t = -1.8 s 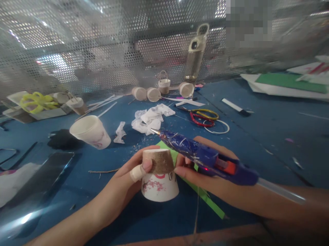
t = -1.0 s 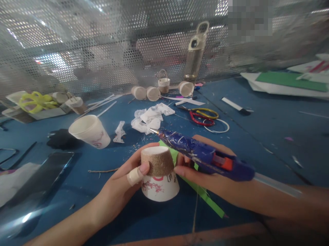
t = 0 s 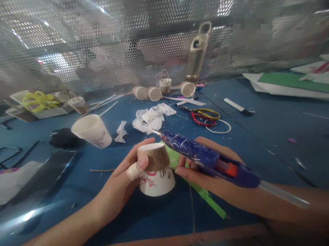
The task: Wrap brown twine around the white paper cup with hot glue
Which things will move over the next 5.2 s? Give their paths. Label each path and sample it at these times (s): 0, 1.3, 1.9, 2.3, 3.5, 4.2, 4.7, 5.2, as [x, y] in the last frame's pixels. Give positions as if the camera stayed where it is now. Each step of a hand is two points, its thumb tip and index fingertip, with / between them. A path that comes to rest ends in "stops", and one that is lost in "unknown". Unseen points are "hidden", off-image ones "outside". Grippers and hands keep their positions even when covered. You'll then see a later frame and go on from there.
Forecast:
twine-wrapped white paper cup: [156, 170] [145, 171] [145, 171] [143, 170] [140, 169] [141, 168] [141, 168] [143, 167]
blue hot glue gun: [210, 159] [231, 166] [226, 182] [225, 186] [224, 180] [224, 182] [225, 182] [225, 188]
brown twine strand: [191, 198] [165, 201] [168, 198] [163, 198] [156, 199] [156, 200] [157, 200] [165, 200]
left hand: [145, 152]/[154, 142] [136, 144]/[151, 144] [135, 145]/[148, 144] [139, 147]/[145, 144] [135, 144]/[146, 141] [138, 143]/[147, 141] [137, 143]/[146, 141] [147, 151]/[147, 140]
right hand: [176, 169]/[186, 166] [202, 163]/[214, 169] [201, 171]/[216, 176] [196, 166]/[215, 174] [203, 171]/[216, 173] stops

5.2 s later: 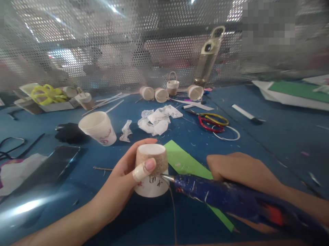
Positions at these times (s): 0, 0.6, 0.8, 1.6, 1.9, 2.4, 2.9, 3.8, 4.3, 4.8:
twine-wrapped white paper cup: [152, 171] [149, 171] [148, 172] [149, 164] [149, 163] [151, 164] [154, 167] [163, 175] [167, 177] [168, 177]
blue hot glue gun: [238, 201] [236, 196] [237, 197] [202, 172] [210, 175] [208, 166] [214, 153] stops
brown twine strand: [174, 208] [159, 208] [158, 208] [163, 208] [164, 208] [197, 208] [201, 207] [204, 204] [207, 208] [208, 209]
left hand: [157, 154]/[155, 142] [146, 143]/[152, 140] [145, 143]/[152, 141] [143, 145]/[146, 139] [146, 145]/[145, 138] [147, 148]/[147, 139] [153, 149]/[151, 142] [158, 152]/[159, 146] [161, 156]/[160, 147] [160, 159]/[161, 148]
right hand: [212, 180]/[228, 186] [213, 190]/[235, 187] [213, 185]/[232, 186] [171, 206]/[177, 173] [168, 203]/[172, 177] [173, 185]/[176, 172] [177, 167]/[188, 168] [180, 167]/[194, 175] [183, 168]/[198, 174] [185, 165]/[196, 167]

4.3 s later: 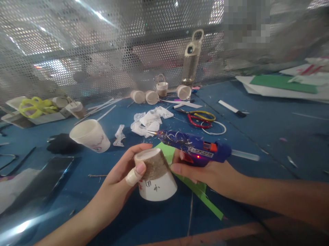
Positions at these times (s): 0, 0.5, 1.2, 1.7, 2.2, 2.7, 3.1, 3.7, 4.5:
twine-wrapped white paper cup: [155, 175] [156, 175] [156, 177] [155, 173] [156, 175] [141, 167] [139, 166] stops
blue hot glue gun: [194, 146] [195, 146] [198, 155] [196, 152] [197, 157] [213, 164] [215, 177] [216, 181] [214, 182]
brown twine strand: [192, 198] [192, 199] [194, 200] [196, 200] [197, 201] [159, 206] [158, 199] [158, 202] [154, 206]
left hand: [148, 156]/[149, 148] [147, 159]/[150, 149] [158, 165]/[155, 149] [154, 159]/[152, 145] [159, 164]/[153, 145] [133, 149]/[144, 141] [131, 148]/[139, 140] [135, 154]/[132, 139] [130, 151]/[137, 140]
right hand: [170, 165]/[184, 169] [172, 162]/[182, 163] [170, 172]/[181, 164] [170, 167]/[180, 162] [170, 171]/[181, 164] [186, 165]/[196, 172] [195, 173]/[210, 181] [195, 172]/[208, 178] [196, 170]/[210, 179]

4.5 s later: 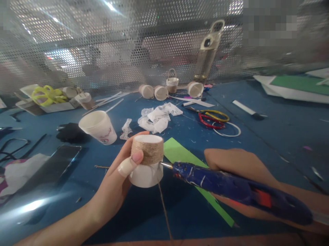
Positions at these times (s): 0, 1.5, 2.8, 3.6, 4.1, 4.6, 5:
twine-wrapped white paper cup: [147, 161] [151, 165] [157, 157] [157, 160] [160, 164] [163, 168] [166, 170]
blue hot glue gun: [231, 187] [236, 192] hidden [234, 166] [237, 165] [232, 164] [230, 159]
brown twine strand: [164, 205] [152, 205] hidden [203, 202] [211, 207] stops
left hand: [141, 146]/[147, 135] [141, 143]/[151, 137] [155, 150]/[150, 136] [158, 151]/[151, 137] [163, 156]/[154, 141] [162, 156]/[158, 143] [164, 158]/[160, 144]

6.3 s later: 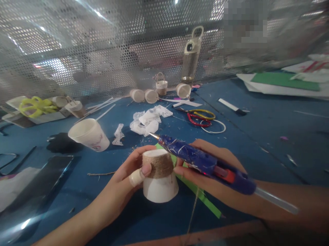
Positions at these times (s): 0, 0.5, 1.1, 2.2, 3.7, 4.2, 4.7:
twine-wrapped white paper cup: [160, 176] [154, 175] [153, 173] [141, 167] [135, 167] stops
blue hot glue gun: [206, 164] [203, 166] [205, 166] [225, 167] [214, 190] hidden hidden
brown twine strand: [196, 198] [194, 199] [195, 200] [165, 203] [155, 205] [154, 205] [146, 204]
left hand: [153, 160]/[156, 149] [153, 162]/[153, 147] [150, 161]/[151, 145] [130, 150]/[140, 142] [132, 153]/[136, 140] [129, 153]/[135, 142] [118, 147]/[135, 140]
right hand: [176, 170]/[185, 165] [175, 172]/[181, 167] [177, 171]/[183, 167] [189, 169]/[196, 172] [193, 179]/[207, 181] unknown

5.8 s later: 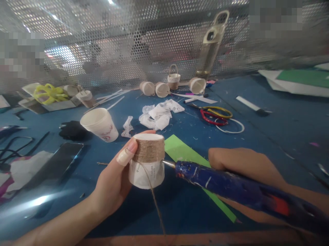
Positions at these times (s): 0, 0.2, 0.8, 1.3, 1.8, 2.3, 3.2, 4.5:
twine-wrapped white paper cup: [148, 161] [146, 158] [156, 159] [159, 160] [158, 159] [159, 159] [164, 165] [174, 169]
blue hot glue gun: [240, 189] [237, 180] [240, 168] [236, 154] [230, 157] [243, 166] [228, 144] hidden
brown twine strand: [155, 197] [154, 195] [171, 199] [204, 211] [203, 199] [210, 201] [213, 204] hidden
left hand: [137, 135]/[153, 134] [137, 132]/[151, 133] [145, 144]/[153, 132] [157, 147]/[157, 136] [158, 147]/[156, 135] [159, 152]/[155, 136] [161, 151]/[163, 139] [163, 157]/[171, 142]
right hand: [212, 175]/[233, 183] [210, 171]/[233, 182] [195, 202]/[211, 186] [210, 210]/[218, 180] [188, 172]/[195, 158] [192, 168]/[202, 162] [191, 158]/[201, 157] unknown

